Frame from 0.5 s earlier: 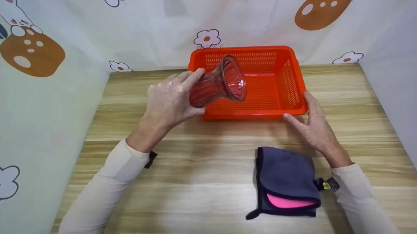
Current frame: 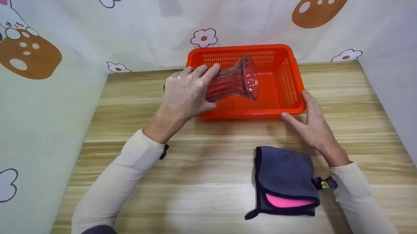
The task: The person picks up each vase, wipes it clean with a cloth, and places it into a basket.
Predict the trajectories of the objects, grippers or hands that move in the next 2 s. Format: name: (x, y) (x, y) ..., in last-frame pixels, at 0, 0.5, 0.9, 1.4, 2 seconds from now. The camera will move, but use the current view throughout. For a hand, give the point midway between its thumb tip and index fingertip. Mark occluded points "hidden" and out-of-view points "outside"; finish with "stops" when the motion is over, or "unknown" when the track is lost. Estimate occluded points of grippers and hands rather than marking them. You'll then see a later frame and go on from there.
red glass vase: (212, 84) (227, 85) (229, 89) (230, 92) (232, 98)
left hand: (216, 85) (233, 87) (235, 92) (235, 97) (236, 103)

